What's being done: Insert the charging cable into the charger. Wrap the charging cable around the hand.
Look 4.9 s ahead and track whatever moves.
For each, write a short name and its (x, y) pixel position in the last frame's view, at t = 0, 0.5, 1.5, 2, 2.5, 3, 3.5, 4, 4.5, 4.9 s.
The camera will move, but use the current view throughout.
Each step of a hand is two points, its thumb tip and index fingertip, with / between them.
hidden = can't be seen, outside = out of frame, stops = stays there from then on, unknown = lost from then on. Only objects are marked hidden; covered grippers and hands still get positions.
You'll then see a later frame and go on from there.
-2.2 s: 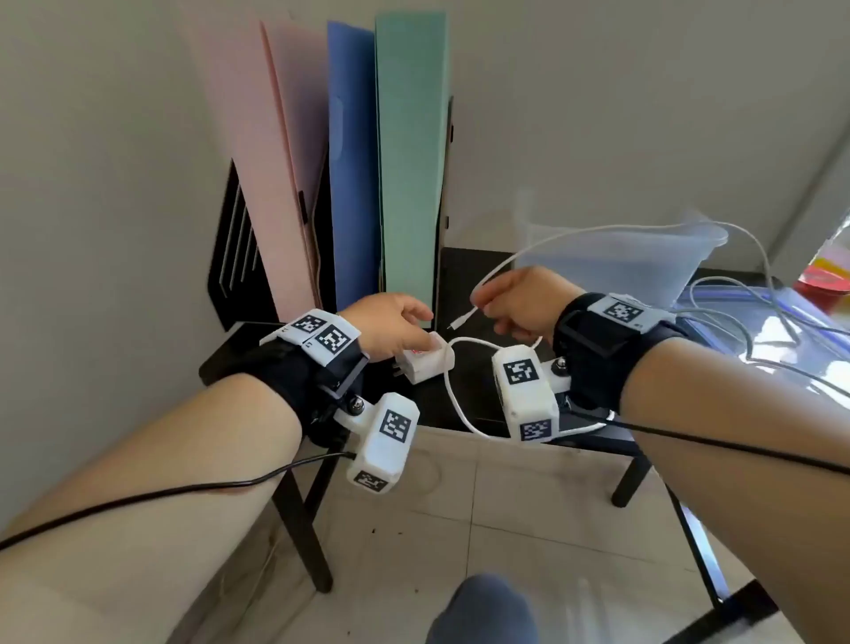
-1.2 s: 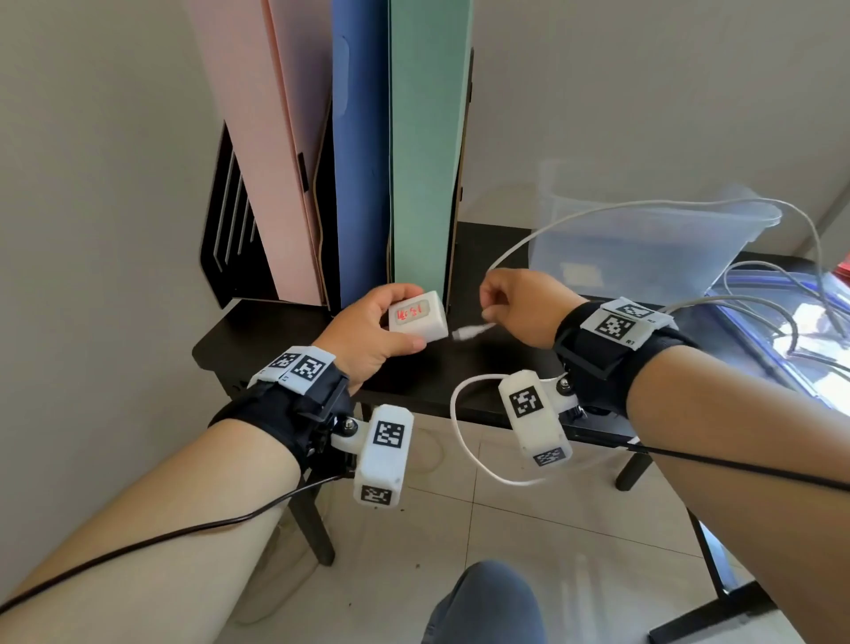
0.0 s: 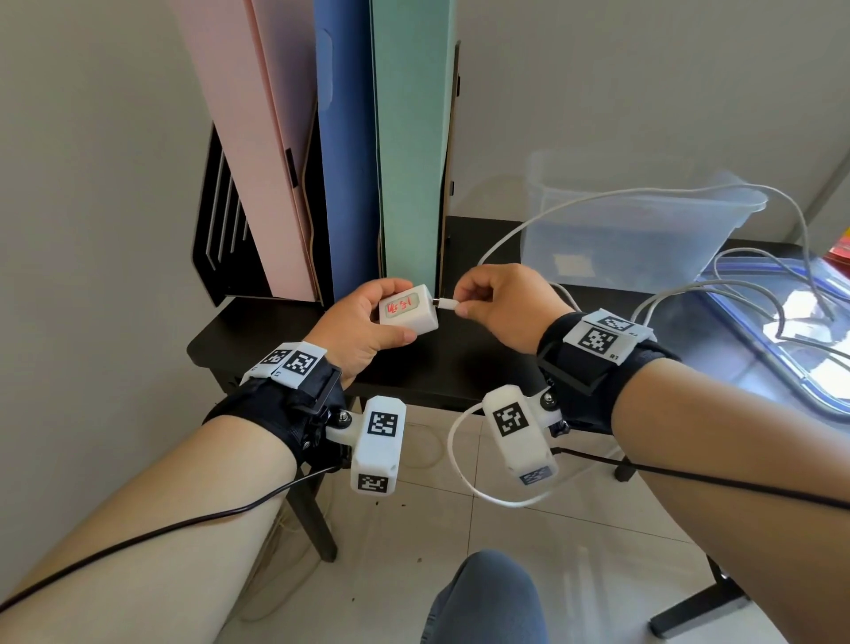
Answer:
white charger: (408, 309) (412, 317) (475, 228) (527, 155) (524, 60) (535, 122) (647, 210) (597, 206) (616, 233) (546, 196)
white charging cable: (454, 305) (456, 317) (521, 249) (584, 255) (617, 293) (608, 273) (629, 311) (610, 319) (597, 329) (571, 300)
left hand: (415, 338)/(414, 285) (416, 342)/(420, 288) (473, 245)/(486, 285) (560, 194)/(579, 211) (550, 85)/(611, 104) (550, 159)/(568, 195) (660, 279)/(643, 264) (594, 314)/(618, 257) (615, 337)/(655, 280) (574, 281)/(596, 245)
right hand: (457, 303)/(453, 303) (460, 311)/(453, 312) (522, 246)/(516, 268) (579, 290)/(569, 285) (590, 378)/(595, 368) (642, 289)/(647, 278) (626, 267)/(658, 269) (609, 290)/(618, 293) (601, 274)/(647, 271) (598, 285)/(608, 297)

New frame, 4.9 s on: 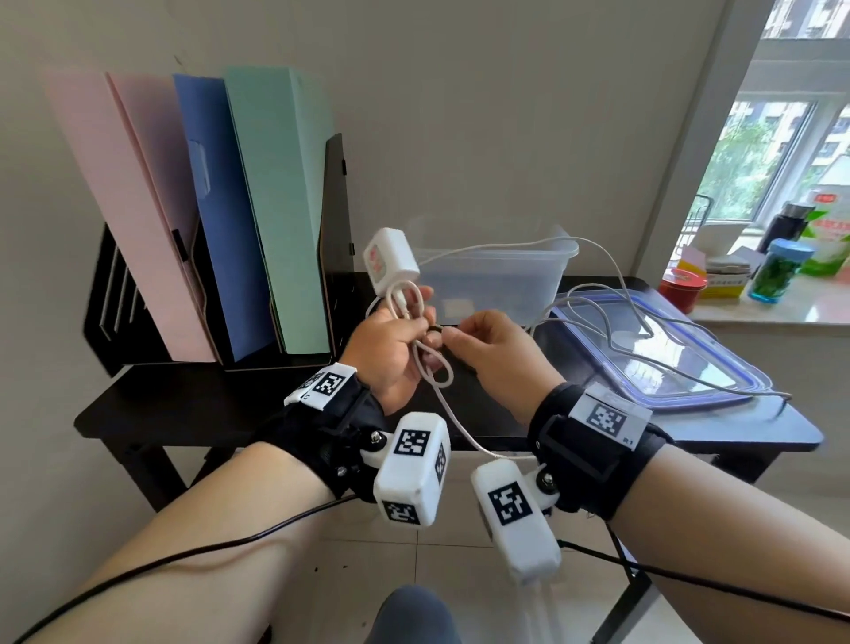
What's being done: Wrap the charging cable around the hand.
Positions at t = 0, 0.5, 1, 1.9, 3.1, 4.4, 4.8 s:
white charger: (390, 259) (320, 234) (352, 261) (429, 297) (406, 277) (435, 309) (421, 307)
white charging cable: (422, 339) (375, 321) (385, 345) (440, 369) (424, 359) (433, 383) (428, 375)
left hand: (424, 324)/(434, 294) (376, 287)/(375, 258) (390, 323)/(397, 295) (446, 335)/(449, 352) (438, 320)/(438, 323) (451, 347)/(455, 363) (450, 341)/(444, 351)
right hand: (437, 325)/(453, 334) (453, 425)/(444, 419) (477, 360)/(479, 360) (455, 322)/(452, 324) (487, 397)/(465, 388) (458, 363)/(471, 357) (500, 342)/(499, 345)

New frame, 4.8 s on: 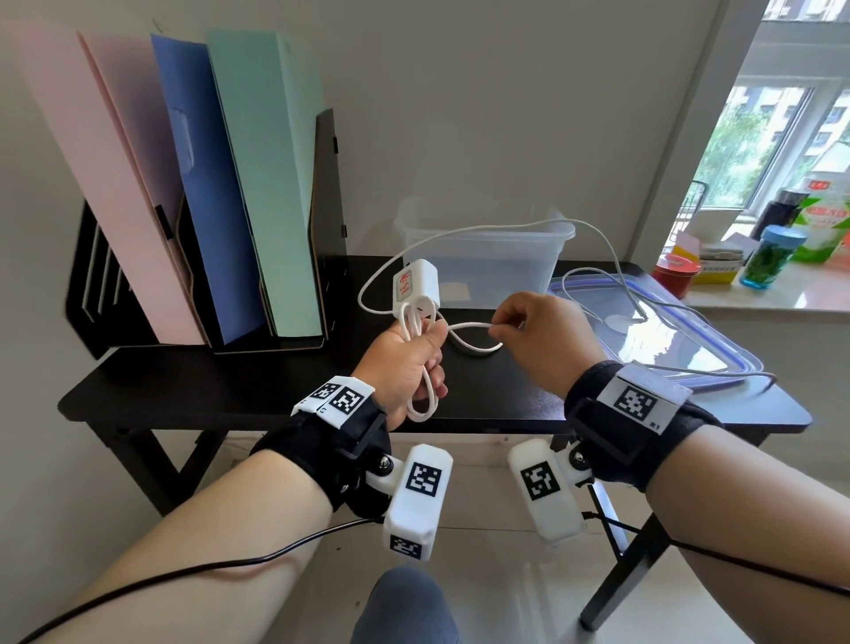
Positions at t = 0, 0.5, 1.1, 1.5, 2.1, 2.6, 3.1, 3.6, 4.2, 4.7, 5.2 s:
white charger: (416, 287) (440, 290) (412, 273) (368, 251) (351, 261) (409, 287) (454, 304) (459, 293) (541, 300) (542, 273) (609, 272)
white charging cable: (422, 356) (440, 363) (428, 345) (400, 336) (377, 337) (414, 354) (438, 369) (454, 362) (542, 375) (557, 350) (613, 344)
left hand: (445, 322)/(439, 332) (476, 342)/(470, 337) (443, 320)/(448, 320) (403, 287)/(405, 300) (384, 279)/(383, 298) (438, 321)/(436, 329) (467, 354)/(462, 361) (476, 339)/(476, 351) (576, 379)/(578, 360) (566, 310)/(573, 333) (628, 291)/(648, 318)
right hand: (495, 323)/(494, 326) (456, 315)/(470, 323) (456, 330)/(462, 328) (450, 406)/(444, 391) (490, 403)/(489, 400) (488, 343)/(486, 345) (472, 336)/(474, 334) (512, 332)/(514, 339) (539, 344)/(554, 342) (590, 360)/(596, 378) (725, 400)/(713, 403)

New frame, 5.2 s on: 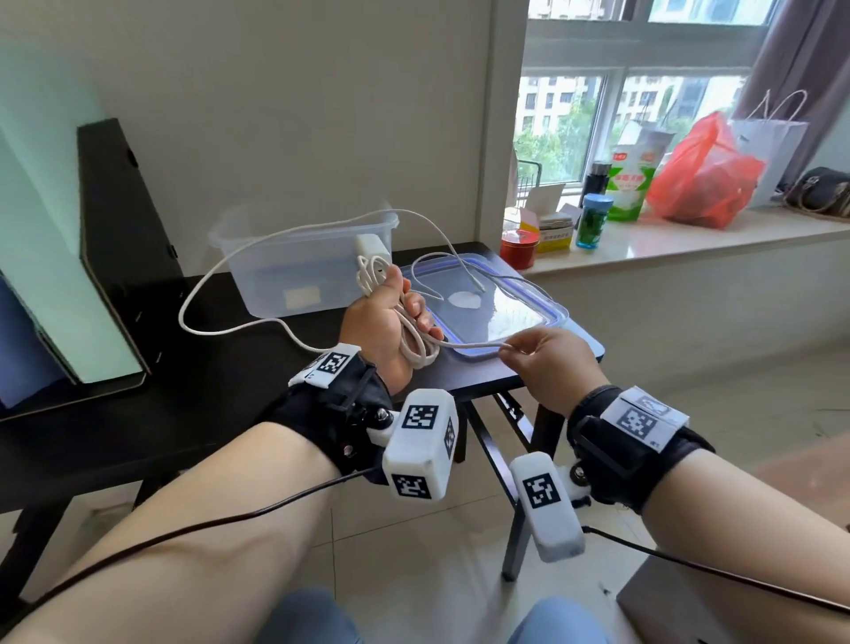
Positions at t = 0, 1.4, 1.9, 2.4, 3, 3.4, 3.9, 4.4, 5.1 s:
white charger: (372, 252) (460, 272) (393, 266) (351, 259) (330, 264) (298, 264) (282, 277) (307, 288) (316, 288)
white charging cable: (401, 319) (462, 340) (404, 339) (366, 335) (353, 336) (341, 335) (326, 341) (337, 350) (335, 363)
left hand: (396, 267)/(412, 289) (521, 344)/(495, 332) (426, 348)/(433, 313) (398, 340)/(400, 308) (383, 321)/(385, 315) (347, 307)/(352, 305) (330, 303)/(333, 314) (365, 311)/(353, 331) (351, 370)/(366, 331)
right hand: (503, 347)/(499, 351) (487, 313)/(479, 307) (470, 309)/(470, 314) (398, 301)/(395, 312) (400, 342)/(372, 322) (423, 379)/(409, 381) (445, 366)/(443, 362) (412, 335)/(415, 324) (392, 334)/(387, 328)

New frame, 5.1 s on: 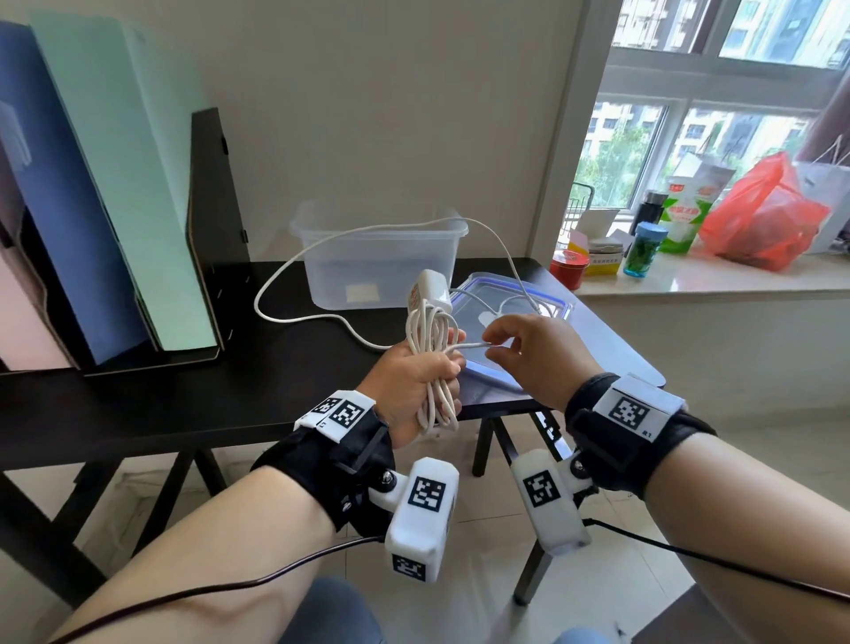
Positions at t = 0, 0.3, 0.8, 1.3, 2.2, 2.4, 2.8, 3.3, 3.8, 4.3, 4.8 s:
white charger: (430, 291) (423, 286) (426, 279) (420, 276) (344, 264) (331, 264) (355, 279) (386, 282) (390, 281) (392, 283) (399, 282)
white charging cable: (433, 364) (431, 360) (436, 356) (429, 352) (374, 335) (362, 335) (386, 344) (405, 358) stops
left hand: (456, 373)/(468, 338) (453, 364)/(462, 337) (479, 350)/(473, 346) (451, 341)/(452, 338) (383, 299)/(378, 320) (375, 292)/(366, 320) (421, 301)/(409, 319) (434, 357)/(439, 331) (426, 357)/(431, 331) (432, 357)/(434, 338) (431, 352)/(436, 343)
right hand: (488, 344)/(483, 337) (476, 321)/(475, 327) (453, 315)/(458, 326) (465, 329)/(459, 346) (486, 389)/(494, 388) (494, 376)/(499, 380) (457, 326)/(465, 328) (416, 331)/(435, 330) (440, 315)/(443, 319) (419, 327)/(417, 322) (414, 325)/(425, 320)

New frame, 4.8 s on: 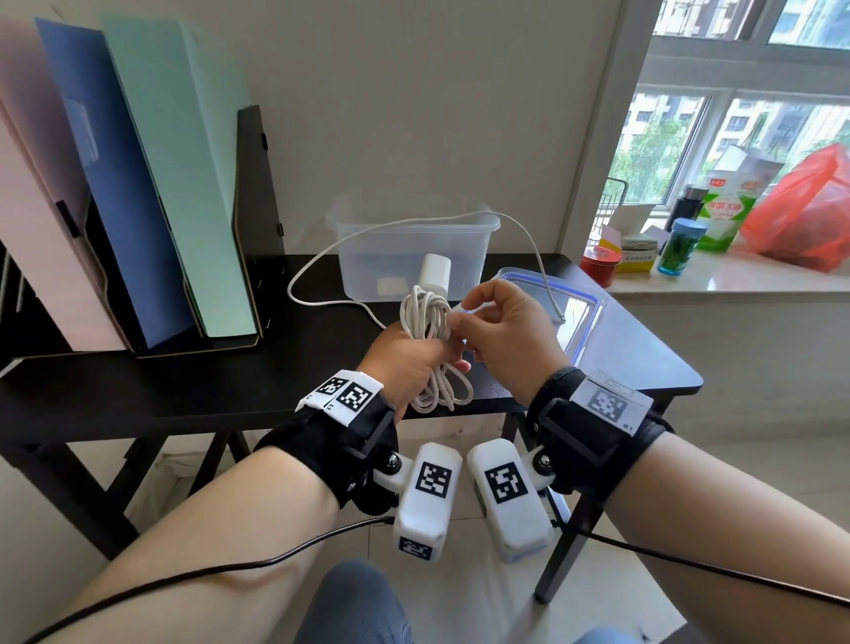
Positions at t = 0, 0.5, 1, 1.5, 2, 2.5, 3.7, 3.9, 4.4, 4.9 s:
white charger: (434, 274) (400, 256) (385, 280) (385, 294) (395, 287) (366, 282) (317, 287) (306, 290) (305, 298) (308, 316)
white charging cable: (434, 345) (417, 334) (406, 347) (401, 356) (398, 355) (380, 346) (353, 349) (351, 349) (354, 353) (356, 354)
left hand: (465, 343)/(470, 335) (436, 319)/(436, 320) (423, 332)/(422, 334) (431, 334)/(428, 344) (412, 356)/(419, 349) (399, 322)/(397, 335) (354, 317)/(370, 320) (360, 314)/(364, 318) (363, 331)/(364, 319) (379, 327)/(386, 331)
right hand: (448, 316)/(460, 311) (469, 346)/(468, 348) (453, 342)/(439, 323) (416, 361)/(418, 352) (434, 299)/(441, 272) (413, 305)/(413, 327) (406, 343)/(401, 359) (398, 344)/(397, 358) (399, 341)/(386, 344) (372, 346)/(365, 343)

